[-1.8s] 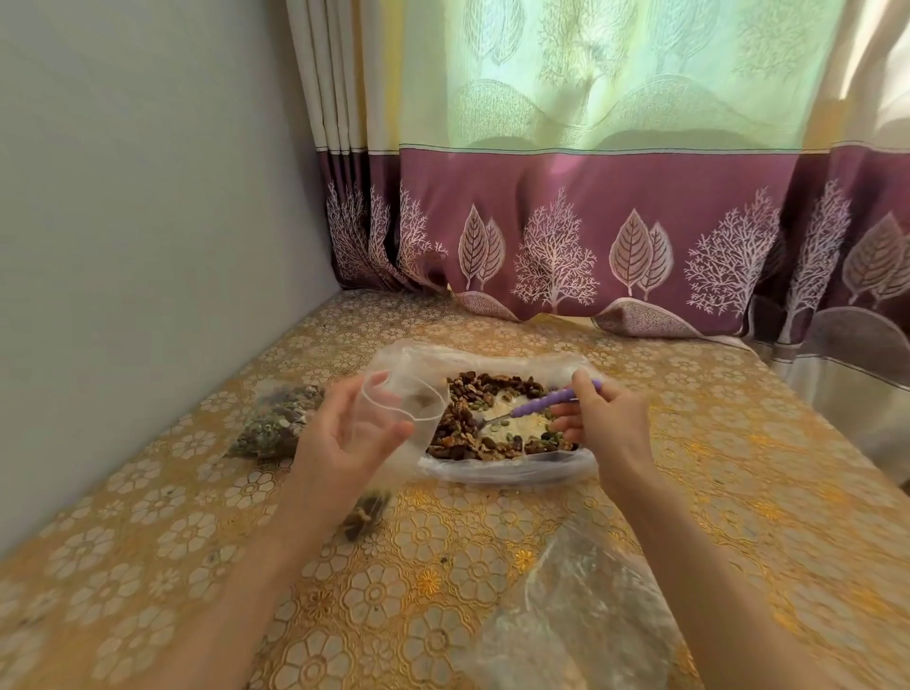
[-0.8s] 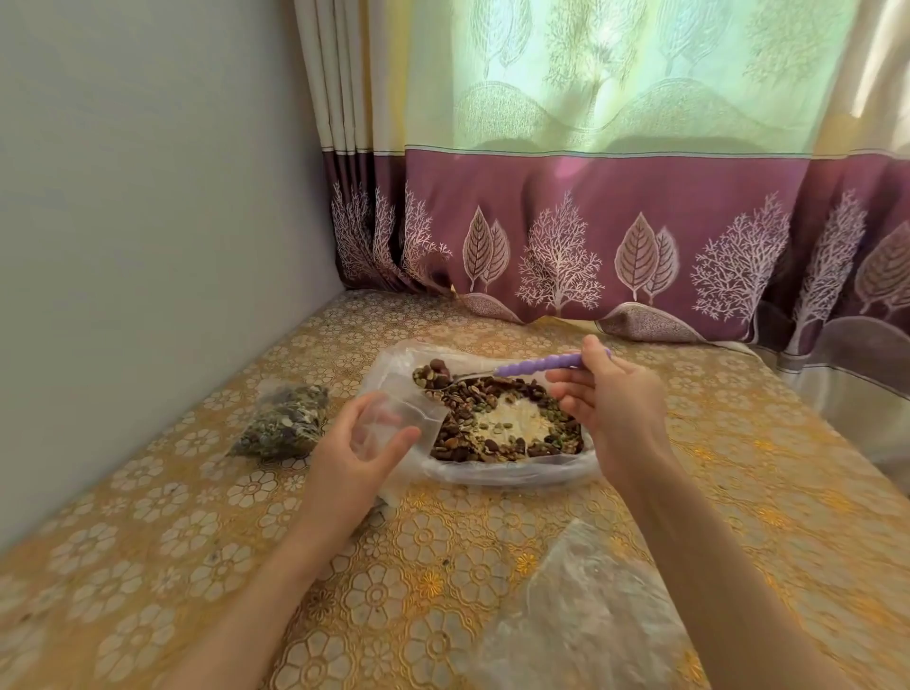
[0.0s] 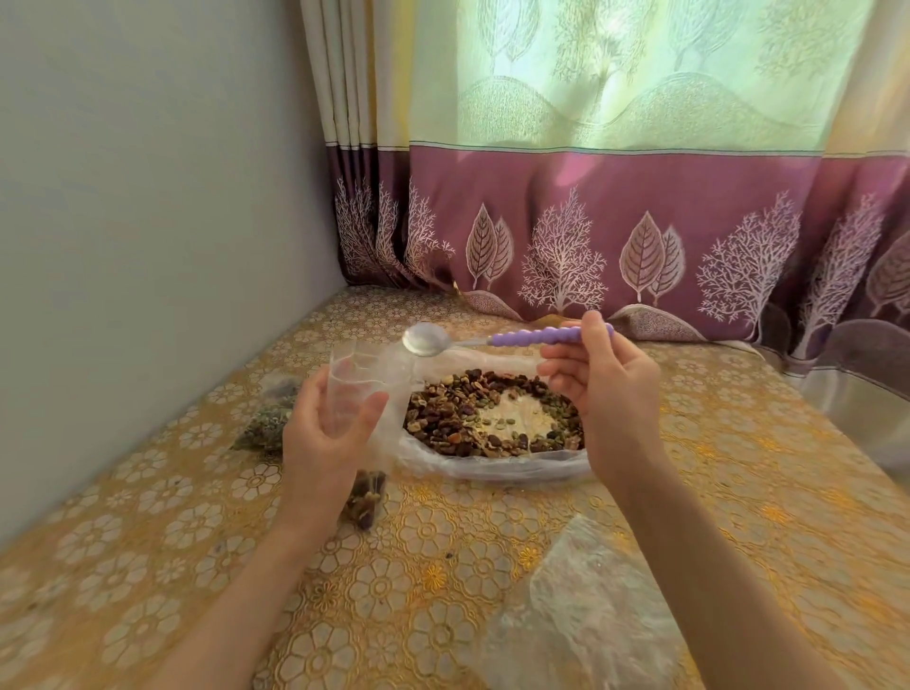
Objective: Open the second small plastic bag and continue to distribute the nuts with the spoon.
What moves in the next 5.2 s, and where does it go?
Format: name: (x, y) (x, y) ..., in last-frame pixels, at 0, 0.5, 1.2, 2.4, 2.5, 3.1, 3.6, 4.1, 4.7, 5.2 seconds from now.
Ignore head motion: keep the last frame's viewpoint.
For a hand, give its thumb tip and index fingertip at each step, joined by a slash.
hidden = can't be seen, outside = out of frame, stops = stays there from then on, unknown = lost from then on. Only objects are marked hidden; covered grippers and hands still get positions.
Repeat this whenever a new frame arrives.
metal spoon with purple handle: (508, 339) (556, 387) (527, 394) (464, 344) (479, 330) (544, 390) (506, 398) (519, 389) (489, 369) (457, 352)
small clear zip bag of nuts: (364, 441) (367, 438) (377, 440) (374, 445) (375, 444) (371, 445) (380, 438) (397, 445) (393, 451) (374, 442)
left hand: (389, 390)/(356, 360) (389, 386)/(365, 355) (394, 395)/(374, 358) (406, 409)/(350, 356) (408, 409)/(352, 356) (386, 398)/(372, 370) (405, 406)/(367, 366) (423, 446)/(397, 407) (419, 442)/(392, 402) (396, 409)/(378, 394)
right hand: (586, 313)/(551, 335) (587, 351)/(569, 375) (568, 390)/(540, 404) (538, 329)/(510, 323) (557, 315)/(531, 308) (579, 354)/(554, 382) (545, 391)/(517, 399) (572, 391)/(558, 390) (548, 341)/(525, 346) (533, 346)/(504, 334)

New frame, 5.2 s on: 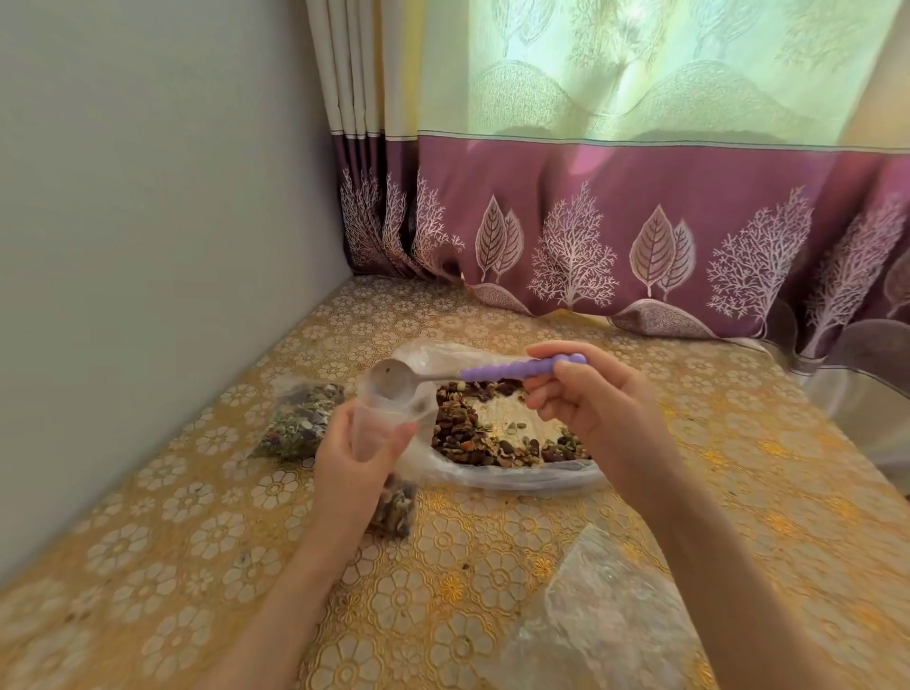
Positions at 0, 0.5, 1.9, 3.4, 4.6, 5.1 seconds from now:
metal spoon with purple handle: (476, 373) (555, 388) (535, 355) (523, 380) (514, 346) (462, 364)
small clear zip bag of nuts: (392, 457) (382, 447) (403, 451) (374, 443) stops
left hand: (414, 426)/(394, 407) (412, 398)/(396, 377) (435, 458)/(418, 420) (392, 492)/(394, 403) (383, 435)/(405, 415) (382, 431)/(397, 415)
right hand: (552, 367)/(524, 356) (607, 368)/(587, 372) (604, 353)/(585, 351) (561, 365)/(546, 364) (582, 335)/(564, 339) (527, 346)/(499, 342)

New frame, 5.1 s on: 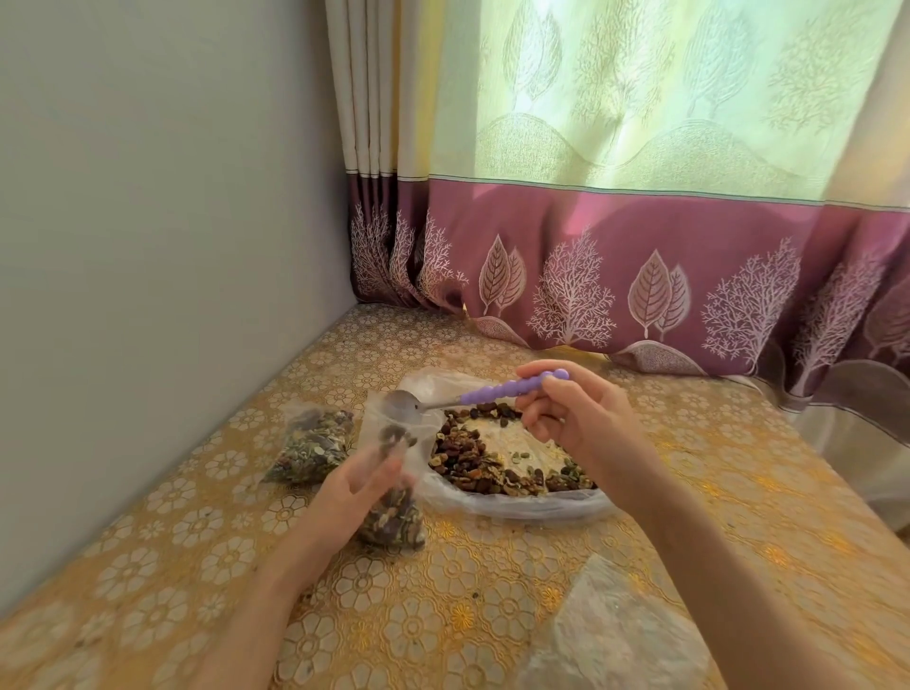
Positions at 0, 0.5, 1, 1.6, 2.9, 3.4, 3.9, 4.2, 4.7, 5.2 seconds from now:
metal spoon with purple handle: (476, 396) (561, 405) (516, 427) (536, 412) (539, 393) (554, 438) (530, 451) (543, 431) (486, 384) (479, 378)
right hand: (538, 380)/(512, 375) (607, 388)/(589, 390) (563, 406)/(541, 416) (587, 399)/(572, 403) (594, 373)/(575, 373) (604, 412)/(586, 419) (582, 434)/(565, 438) (602, 423)/(587, 426) (553, 366)/(537, 372) (550, 359)/(522, 359)

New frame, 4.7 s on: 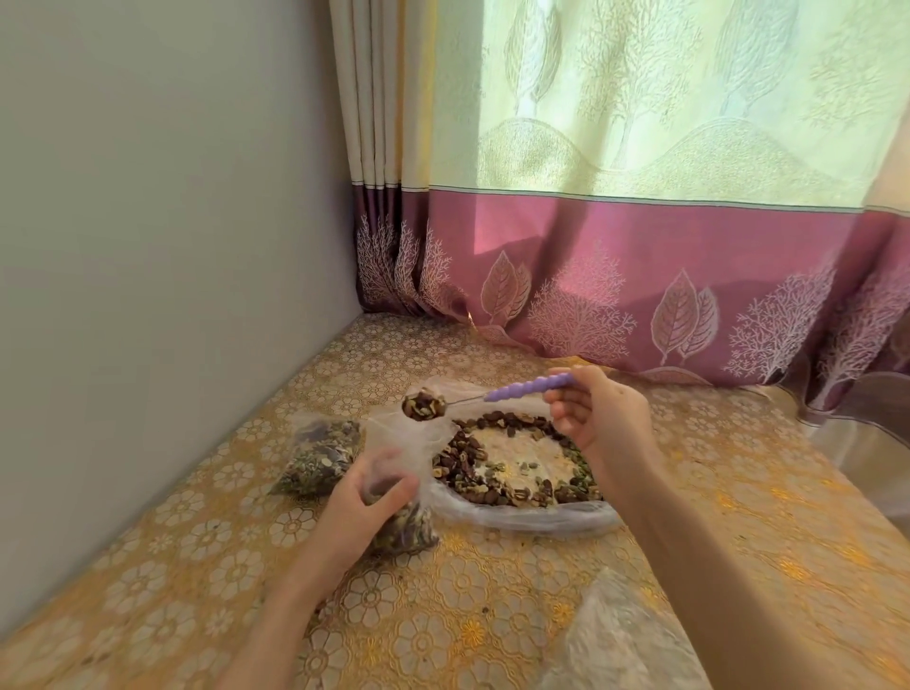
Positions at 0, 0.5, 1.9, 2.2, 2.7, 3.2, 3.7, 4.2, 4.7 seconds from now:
metal spoon with purple handle: (493, 396) (486, 389) (516, 449) (532, 419) (478, 397) (492, 388) (577, 431) (519, 459) (532, 449)
left hand: (418, 481)/(408, 445) (417, 480)/(412, 450) (410, 476)/(413, 458) (411, 476)/(414, 458) (414, 478)/(412, 453) (417, 480)/(412, 452) (415, 480)/(415, 461) stops
right hand: (561, 377)/(544, 383) (557, 370)/(529, 370) (571, 437)/(553, 445) (594, 408)/(578, 414) (536, 365)/(515, 378) (561, 369)/(534, 369) (627, 406)/(606, 415) (574, 434)/(556, 452) (588, 436)/(569, 442)

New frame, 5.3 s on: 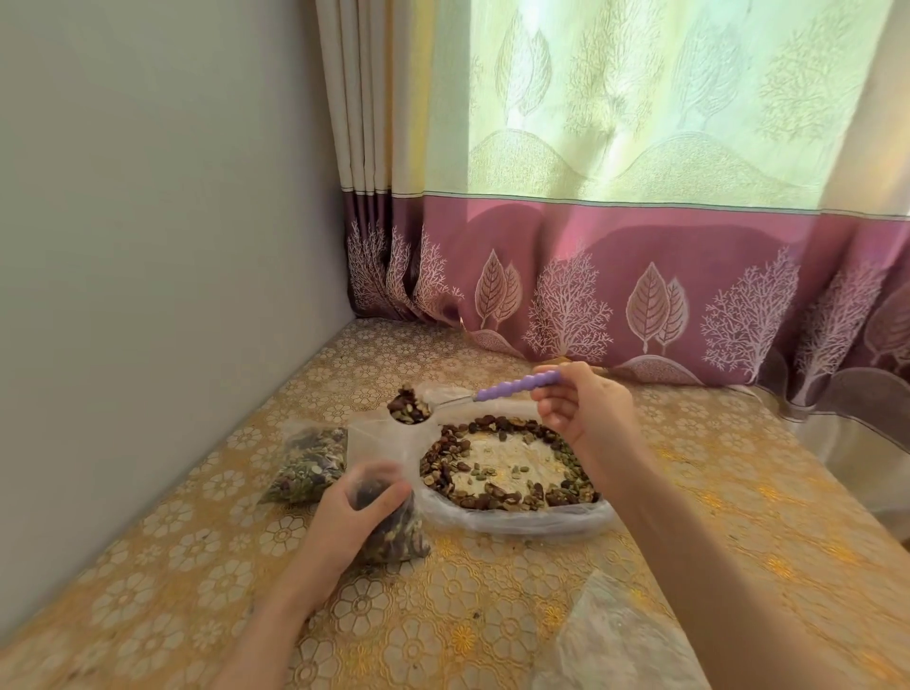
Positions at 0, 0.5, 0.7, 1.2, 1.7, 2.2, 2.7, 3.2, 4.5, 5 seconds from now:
metal spoon with purple handle: (483, 394) (491, 391) (537, 413) (593, 444) (565, 476) (562, 428) (466, 388) (465, 372) (520, 481) (534, 463)
left hand: (408, 487)/(406, 467) (408, 488)/(401, 459) (409, 490)/(403, 462) (408, 490)/(404, 464) (409, 491)/(404, 466) (410, 492)/(406, 466) (413, 495)/(402, 461) (416, 493)/(400, 461) (413, 493)/(406, 457) (425, 508)/(408, 462)
right hand: (548, 375)/(530, 380) (562, 372)/(540, 371) (594, 385)/(576, 395) (638, 405)/(620, 417) (619, 445)/(600, 456) (623, 409)/(605, 417) (525, 338)/(506, 357) (526, 327)/(504, 343) (577, 456)/(558, 468) (595, 449)/(574, 457)

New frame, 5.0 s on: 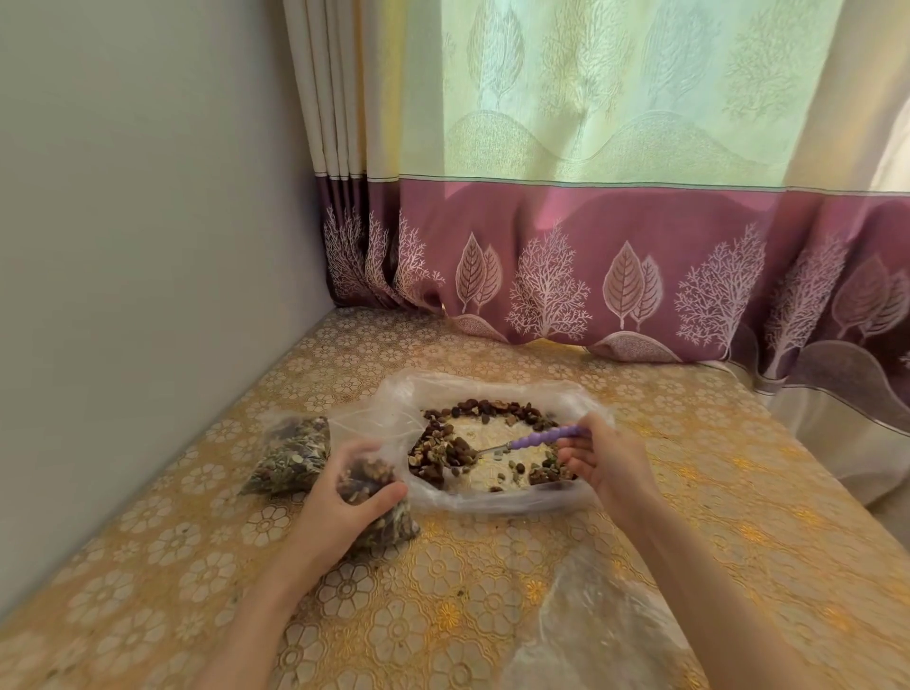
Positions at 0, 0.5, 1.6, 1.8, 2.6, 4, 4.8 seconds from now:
metal spoon with purple handle: (515, 444) (477, 382) (554, 420) (540, 426) (501, 435) (526, 401) (468, 437)
left hand: (407, 492)/(389, 447) (404, 492)/(388, 446) (407, 494)/(389, 448) (405, 491)/(388, 446) (407, 490)/(388, 446) (401, 477)/(379, 442) (391, 477)/(377, 443)
right hand: (574, 428)/(554, 437) (545, 360)/(526, 368) (598, 385)/(577, 403) (584, 396)/(566, 412) (559, 418)/(535, 428) (582, 375)/(561, 388) (512, 421)/(487, 435)

